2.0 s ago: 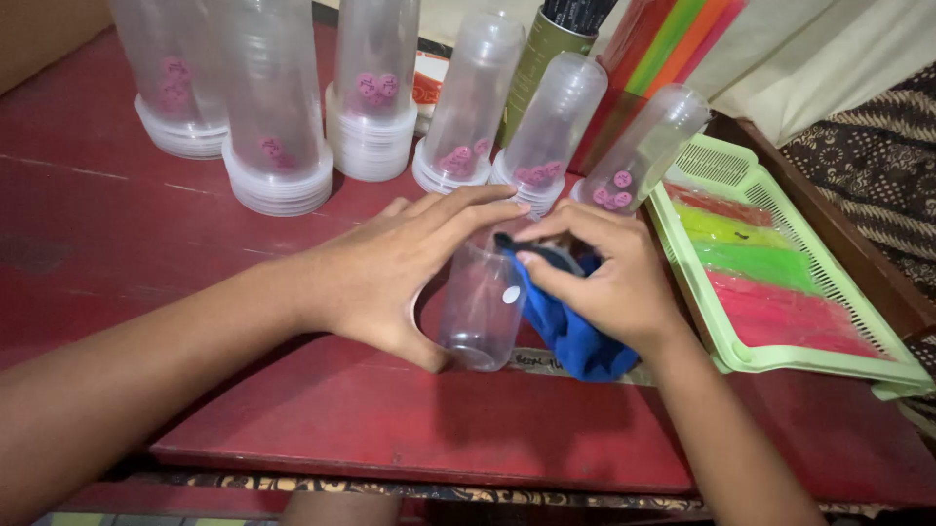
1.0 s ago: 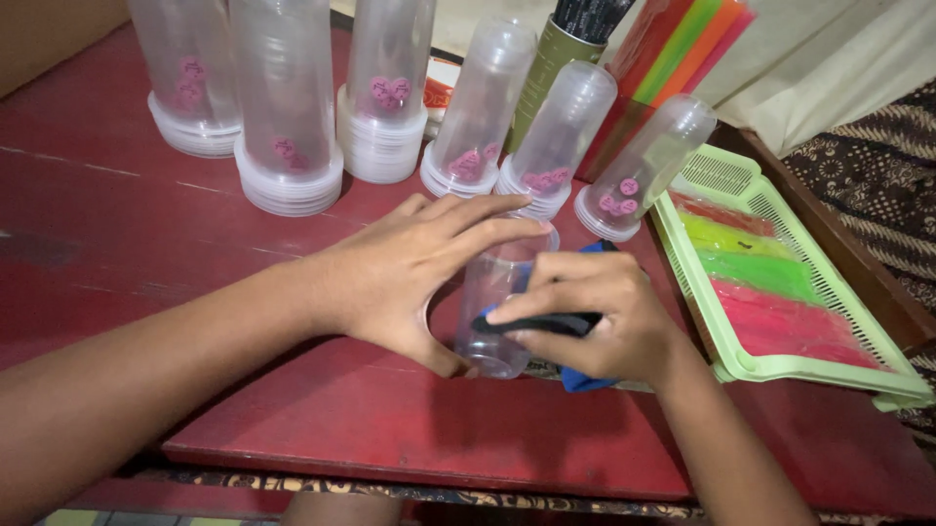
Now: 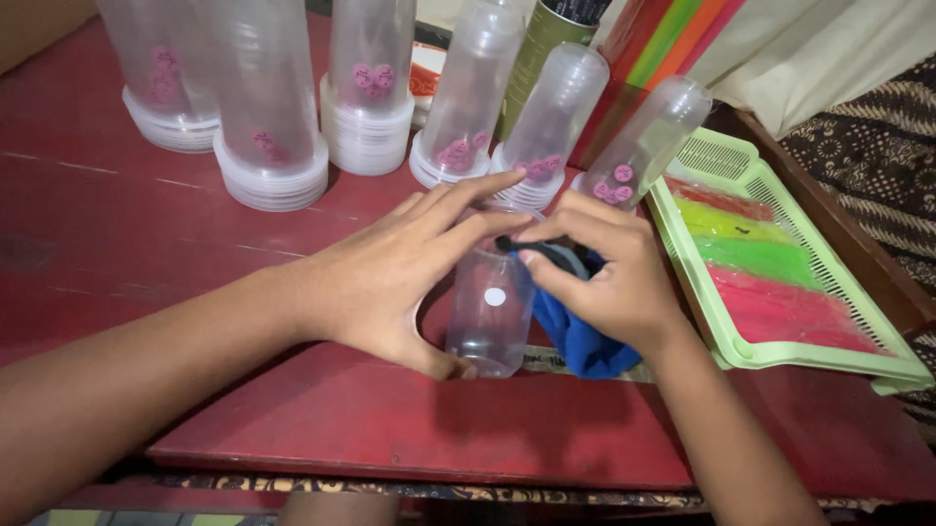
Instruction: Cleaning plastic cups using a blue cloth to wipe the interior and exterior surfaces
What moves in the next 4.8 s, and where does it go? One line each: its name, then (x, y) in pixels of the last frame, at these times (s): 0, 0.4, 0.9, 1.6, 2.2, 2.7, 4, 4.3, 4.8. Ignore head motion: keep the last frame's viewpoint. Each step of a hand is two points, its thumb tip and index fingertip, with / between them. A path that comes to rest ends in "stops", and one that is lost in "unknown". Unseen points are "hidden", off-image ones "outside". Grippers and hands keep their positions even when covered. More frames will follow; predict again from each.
clear plastic cup: (491, 301) (492, 292) (491, 290) (483, 266) (489, 293) (472, 288) (463, 263) (476, 286) (484, 284)
blue cloth with black trim: (579, 319) (575, 311) (573, 314) (590, 285) (575, 310) (565, 304) (575, 306) (569, 306) (567, 301)
left hand: (466, 380)/(529, 217) (458, 372)/(521, 208) (450, 364)/(502, 191) (449, 353)/(511, 205) (459, 373)/(522, 201) (450, 383)/(505, 181) (446, 343)/(492, 195) (461, 367)/(509, 191) (458, 377)/(500, 187)
right hand: (523, 247)/(522, 245) (531, 226)/(523, 218) (531, 247)/(524, 235) (489, 355)/(482, 344) (535, 235)/(526, 226) (540, 228)/(530, 217) (483, 321)/(469, 319) (518, 236)/(519, 219) (539, 223)/(528, 213)

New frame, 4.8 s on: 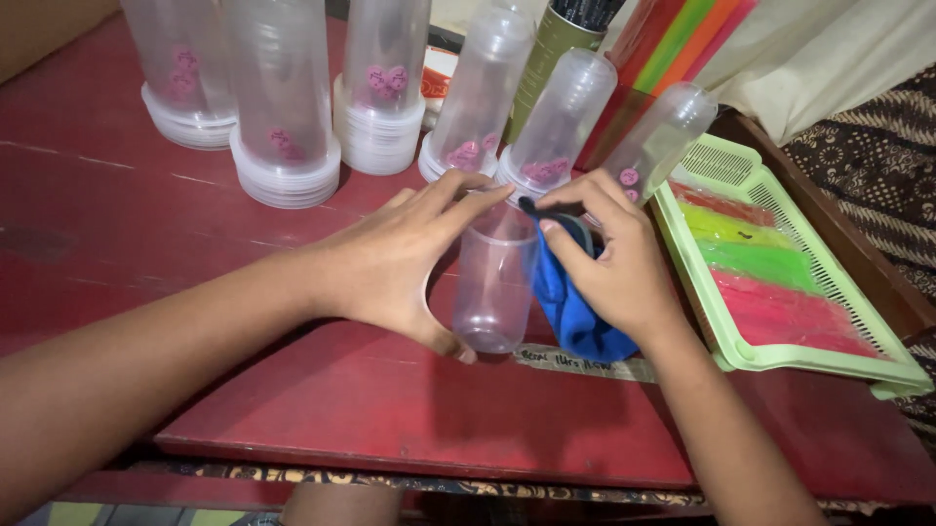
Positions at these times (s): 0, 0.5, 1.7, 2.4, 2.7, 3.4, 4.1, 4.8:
left hand: (468, 369)/(512, 184) (462, 360)/(513, 186) (470, 372)/(531, 181) (466, 357)/(528, 186) (468, 358)/(532, 189) (466, 366)/(535, 198) (467, 367)/(525, 211) (457, 357)/(527, 209)
right hand: (548, 220)/(538, 209) (511, 307)/(493, 293) (542, 229)/(531, 215) (503, 309)/(487, 293) (498, 349)/(482, 333) (520, 264)/(514, 250) (537, 244)/(532, 236) (494, 358)/(482, 345)

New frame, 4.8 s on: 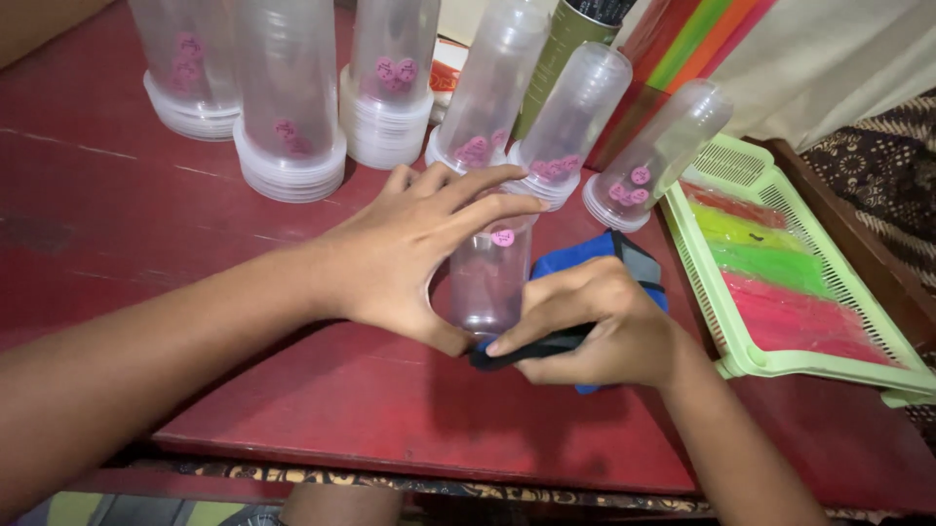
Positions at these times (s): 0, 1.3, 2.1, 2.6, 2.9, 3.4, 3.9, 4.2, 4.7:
clear plastic cup: (490, 272) (495, 298) (491, 274) (494, 293) (496, 296) (497, 288) (488, 267) (488, 267) (489, 294)
blue cloth with black trim: (594, 285) (582, 311) (593, 286) (583, 319) (580, 303) (586, 306) (598, 287) (602, 298) (582, 312)
left hand: (463, 357)/(538, 208) (470, 378)/(549, 197) (460, 360)/(542, 197) (460, 374)/(550, 209) (463, 381)/(547, 201) (471, 371)/(525, 192) (464, 352)/(542, 175) (456, 348)/(541, 176) (456, 364)/(542, 198)
right hand: (502, 360)/(490, 346) (525, 273)/(504, 254) (501, 364)/(490, 347) (516, 292)/(501, 274) (543, 234)/(527, 222) (530, 266)/(509, 249) (503, 361)/(483, 357) (503, 348)/(483, 332) (534, 238)/(517, 224)

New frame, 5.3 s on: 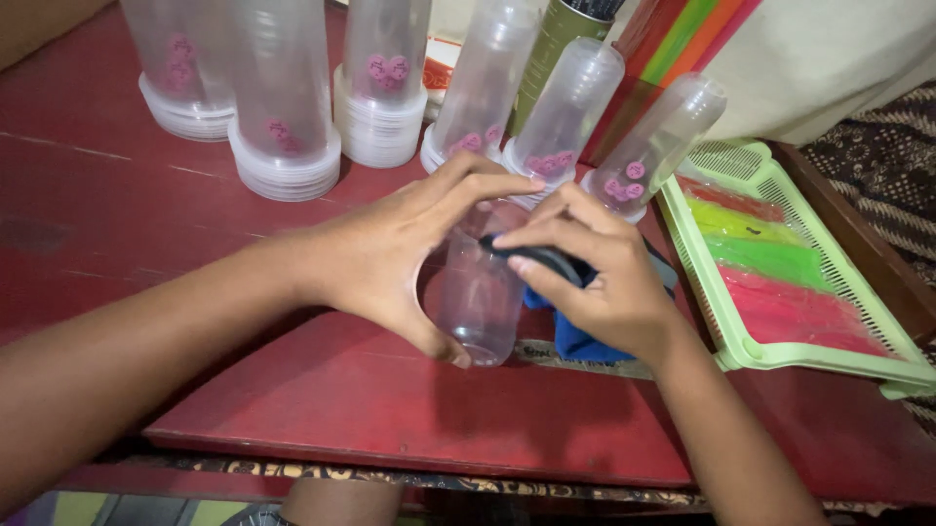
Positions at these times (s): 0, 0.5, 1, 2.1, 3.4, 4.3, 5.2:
blue cloth with black trim: (581, 305) (583, 300) (588, 285) (577, 298) (573, 326) (574, 297) (595, 284)
left hand: (459, 363)/(529, 192) (461, 379)/(553, 213) (453, 354)/(549, 203) (462, 368)/(542, 203) (461, 384)/(526, 236) (471, 366)/(507, 177) (446, 361)/(519, 184)
right hand: (514, 262)/(498, 244) (507, 344)/(484, 336) (495, 354)/(476, 343) (548, 222)/(535, 204) (505, 311)/(498, 298) (537, 226)/(525, 210) (487, 369)/(469, 361)

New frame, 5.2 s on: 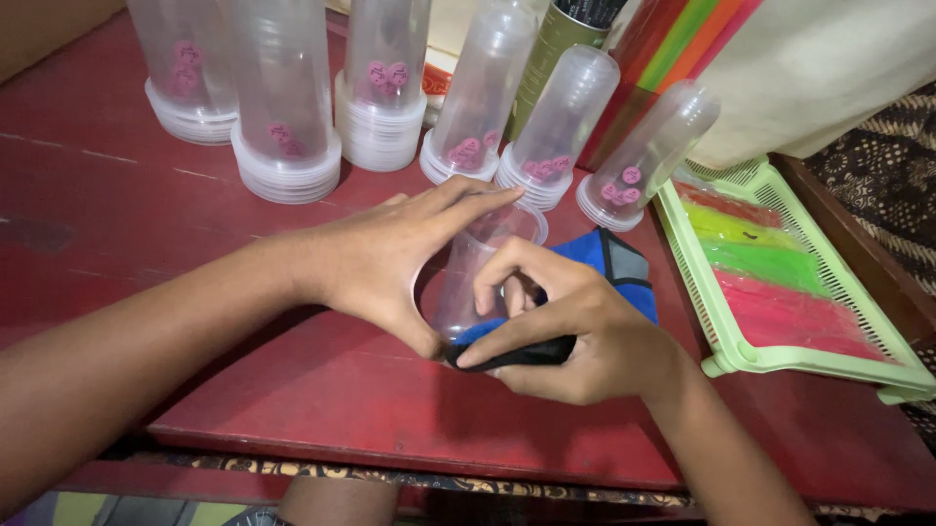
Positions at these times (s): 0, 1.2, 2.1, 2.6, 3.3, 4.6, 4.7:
clear plastic cup: (480, 273) (479, 289) (477, 267) (474, 278) (477, 278) (475, 294) (477, 294)
blue cloth with black trim: (588, 286) (569, 317) (568, 319) (567, 318) (570, 294) (570, 316) (571, 308)
left hand: (442, 362)/(515, 189) (452, 378)/(509, 192) (456, 353)/(507, 176) (459, 357)/(510, 156) (434, 354)/(519, 179) (438, 376)/(529, 193) (437, 373)/(531, 194)
right hand: (482, 369)/(464, 361) (516, 269)/(484, 240) (488, 333)/(476, 305) (506, 269)/(487, 248) (538, 220)/(521, 201) (523, 257)/(508, 243) (536, 242)/(523, 229)

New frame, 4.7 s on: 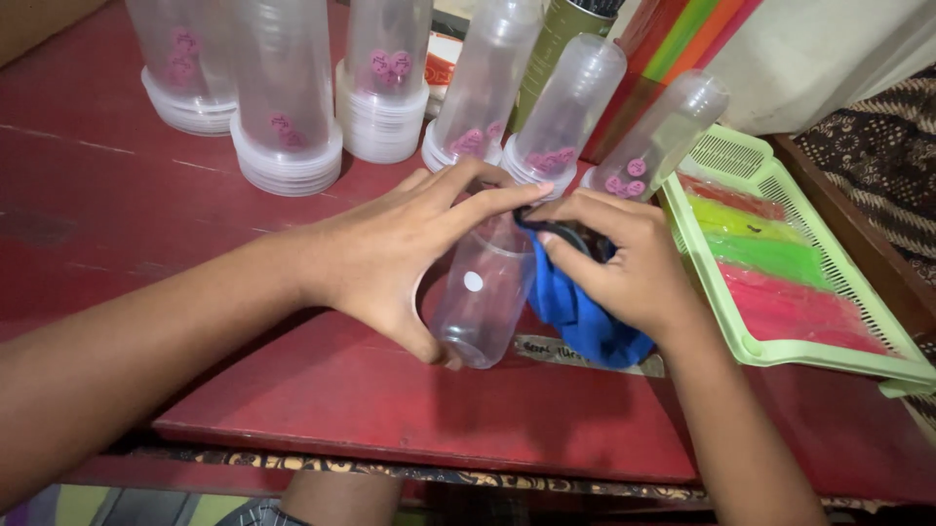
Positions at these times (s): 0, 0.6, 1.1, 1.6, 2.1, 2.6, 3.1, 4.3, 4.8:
clear plastic cup: (484, 288) (479, 286) (481, 263) (481, 272) (483, 278) (489, 275) (488, 281) (493, 212) (497, 223)
blue cloth with black trim: (579, 302) (578, 323) (577, 301) (572, 303) (573, 308) (575, 308) (575, 312) (591, 291) (595, 293)
left hand: (444, 368)/(540, 186) (444, 363)/(539, 200) (448, 343)/(535, 199) (469, 352)/(530, 192) (452, 351)/(528, 182) (448, 356)/(535, 192) (461, 369)/(531, 182) (495, 223)/(441, 168) (489, 218)/(468, 158)
right hand: (544, 236)/(530, 222) (519, 287)/(498, 272) (494, 346)/(476, 326) (530, 238)/(514, 224) (524, 254)/(507, 239) (509, 343)/(479, 334) (529, 251)/(506, 234) (589, 205)/(584, 191) (589, 217)/(592, 202)

